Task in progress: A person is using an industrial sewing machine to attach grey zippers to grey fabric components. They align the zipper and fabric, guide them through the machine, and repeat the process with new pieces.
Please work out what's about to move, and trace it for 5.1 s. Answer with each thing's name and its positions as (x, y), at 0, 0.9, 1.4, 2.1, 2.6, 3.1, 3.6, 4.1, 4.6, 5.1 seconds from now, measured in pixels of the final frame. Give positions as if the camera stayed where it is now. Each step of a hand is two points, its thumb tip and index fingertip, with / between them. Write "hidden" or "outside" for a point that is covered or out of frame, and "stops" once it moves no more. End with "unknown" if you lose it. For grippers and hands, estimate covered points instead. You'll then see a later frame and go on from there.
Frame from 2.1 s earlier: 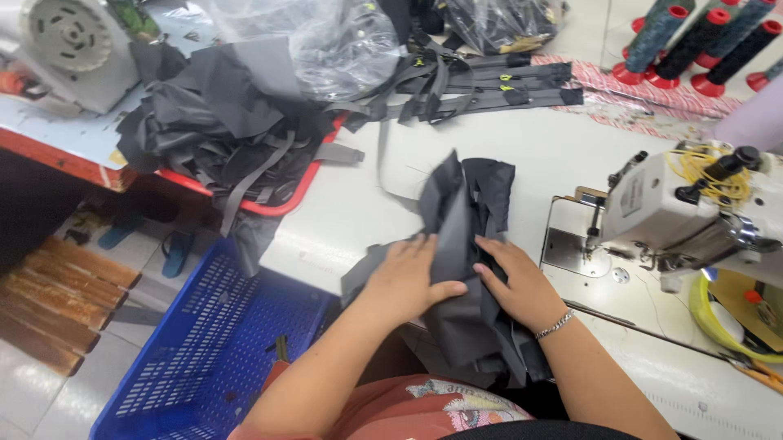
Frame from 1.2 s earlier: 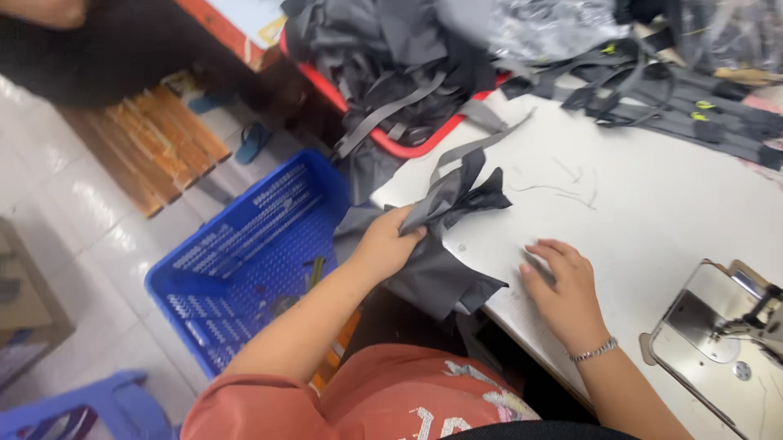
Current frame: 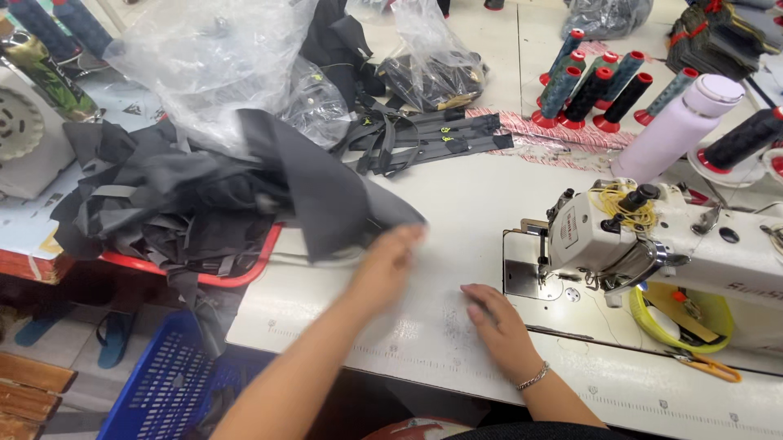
dark grey fabric component with straps: (312, 189) (468, 279) (482, 263) (453, 287) (445, 297) (450, 283) (497, 281) (459, 273) (450, 253) (439, 259)
left hand: (403, 258)/(422, 231) (502, 366)/(488, 342) (447, 289)/(453, 271) (449, 306)/(423, 255) (455, 288)/(453, 246) (468, 252)/(450, 202) (540, 269)/(507, 245) (461, 312)/(475, 299) (488, 291)/(478, 264) (453, 294)/(462, 291)
right hand: (472, 308)/(463, 290) (498, 321)/(481, 282) (508, 337)/(540, 281) (511, 339)/(504, 305) (522, 327)/(533, 302) (503, 356)/(503, 349) (510, 360)/(531, 371) (497, 371)/(506, 377) (472, 356)/(469, 347) (485, 333)/(499, 282)

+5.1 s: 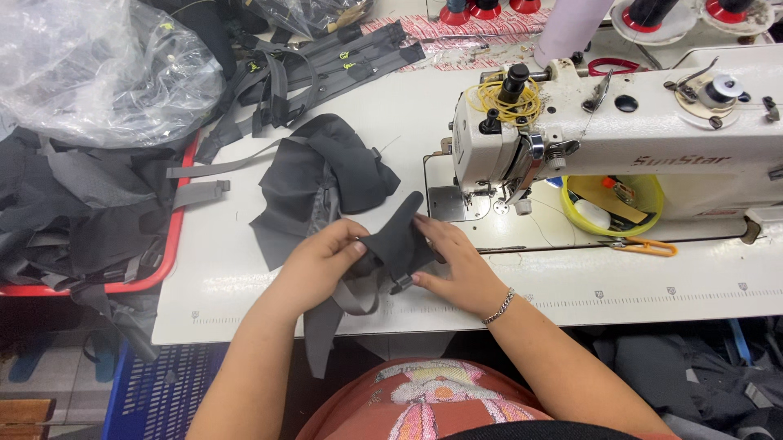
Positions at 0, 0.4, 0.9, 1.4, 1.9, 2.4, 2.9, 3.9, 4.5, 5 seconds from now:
dark grey fabric component with straps: (340, 210) (343, 218) (322, 218) (353, 220) (357, 220) (353, 232) (332, 238) (337, 234) (330, 232) (335, 213)
grey zipper: hidden hidden hidden hidden hidden hidden hidden (400, 264) (383, 273) (413, 295)
left hand: (356, 246)/(370, 238) (383, 293)/(381, 247) (300, 275)/(324, 252) (432, 325)/(430, 301) (417, 243)/(412, 217) (440, 226)/(437, 204) (375, 187)/(387, 176) (430, 336)/(434, 322) (368, 206)/(364, 174) (413, 248)/(411, 217)
right hand: (406, 274)/(415, 218) (451, 258)/(454, 216) (444, 241)/(429, 224) (446, 241)/(453, 207) (442, 282)/(441, 273) (445, 258)/(447, 225) (419, 240)/(401, 212) (409, 243)/(403, 217) (409, 240)/(409, 210) (425, 250)/(427, 254)

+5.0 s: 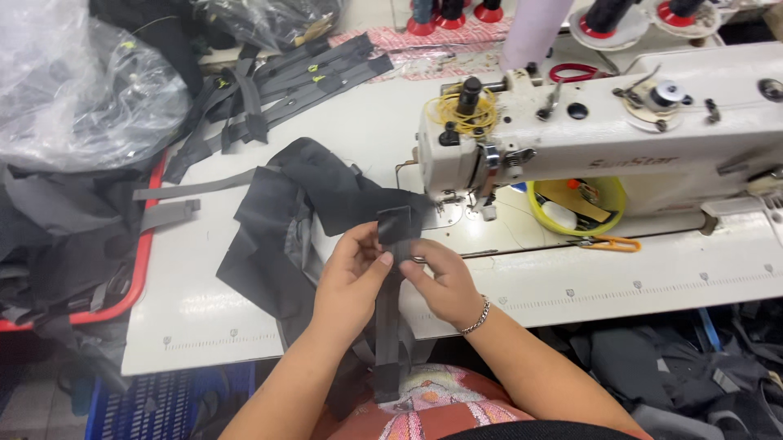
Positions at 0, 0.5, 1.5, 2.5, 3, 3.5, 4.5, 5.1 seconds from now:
grey zipper: (388, 306) (398, 332) (412, 309) stops
yellow-brown paper scrap: (571, 200) (571, 200) (549, 186) (537, 224) (547, 282) (562, 364) hidden hidden
left hand: (385, 259)/(382, 228) (398, 280)/(391, 259) (395, 239)/(385, 225) (398, 243)/(395, 234) stops
right hand: (397, 260)/(400, 263) (418, 301)/(417, 304) (554, 195)/(568, 197) (545, 232)/(546, 232) (490, 234)/(522, 260) (574, 223)/(518, 255) (571, 192)/(572, 189) (561, 198)/(572, 193)

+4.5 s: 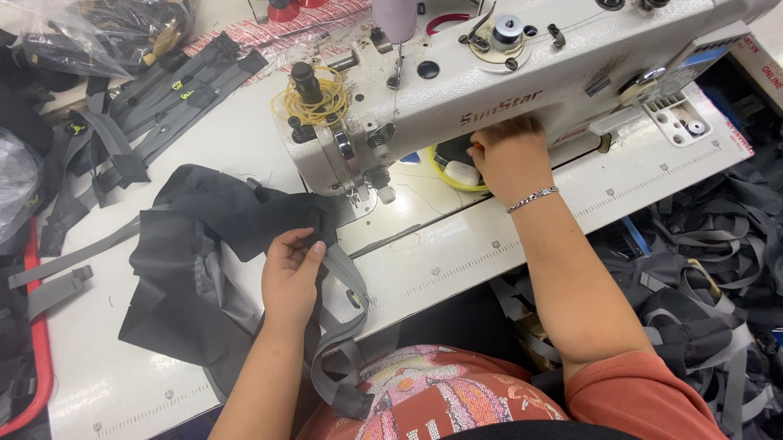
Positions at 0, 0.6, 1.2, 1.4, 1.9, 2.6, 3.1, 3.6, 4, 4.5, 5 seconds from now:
dark grey fabric component with straps: (208, 259) (208, 259) (208, 259) (208, 259) (208, 259) (220, 262) (235, 268) (232, 266) (231, 266) stops
grey zipper: (355, 308) (354, 308) (355, 310) (358, 308) (354, 307) (319, 333) (366, 312) (363, 311) (370, 311) stops
left hand: (318, 245)/(310, 233) (316, 244)/(311, 233) (317, 243)/(307, 227) (321, 243)/(317, 235) (318, 243)/(314, 235) (277, 281)/(268, 273) (355, 243)/(358, 234) (350, 238)/(347, 232) (350, 234)/(345, 227) (347, 228)/(343, 227) (349, 226)/(346, 227)
right hand: (477, 147)/(477, 143) (469, 155)/(479, 147) (471, 156)/(478, 160) (416, 228)/(420, 230) (389, 240)/(386, 224) (331, 307)/(319, 286) (369, 305)/(361, 297) (375, 278)/(363, 257) stops

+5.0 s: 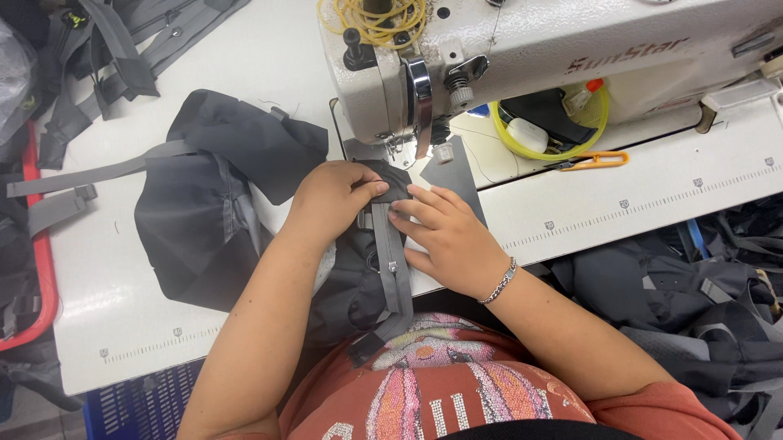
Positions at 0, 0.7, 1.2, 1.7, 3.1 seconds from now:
dark grey fabric component with straps: (239, 208) (237, 208) (235, 226) (240, 207) (260, 210)
grey zipper: (394, 275) (394, 276) (392, 280) (379, 322) (405, 263)
left hand: (382, 180)/(378, 180) (382, 182)/(376, 178) (362, 187)/(359, 183) (325, 263)/(327, 255) (380, 182)/(380, 180)
right hand: (402, 246)/(393, 223) (404, 248)/(393, 219) (401, 245)/(393, 212) (370, 242)/(360, 201) (414, 245)/(405, 244)

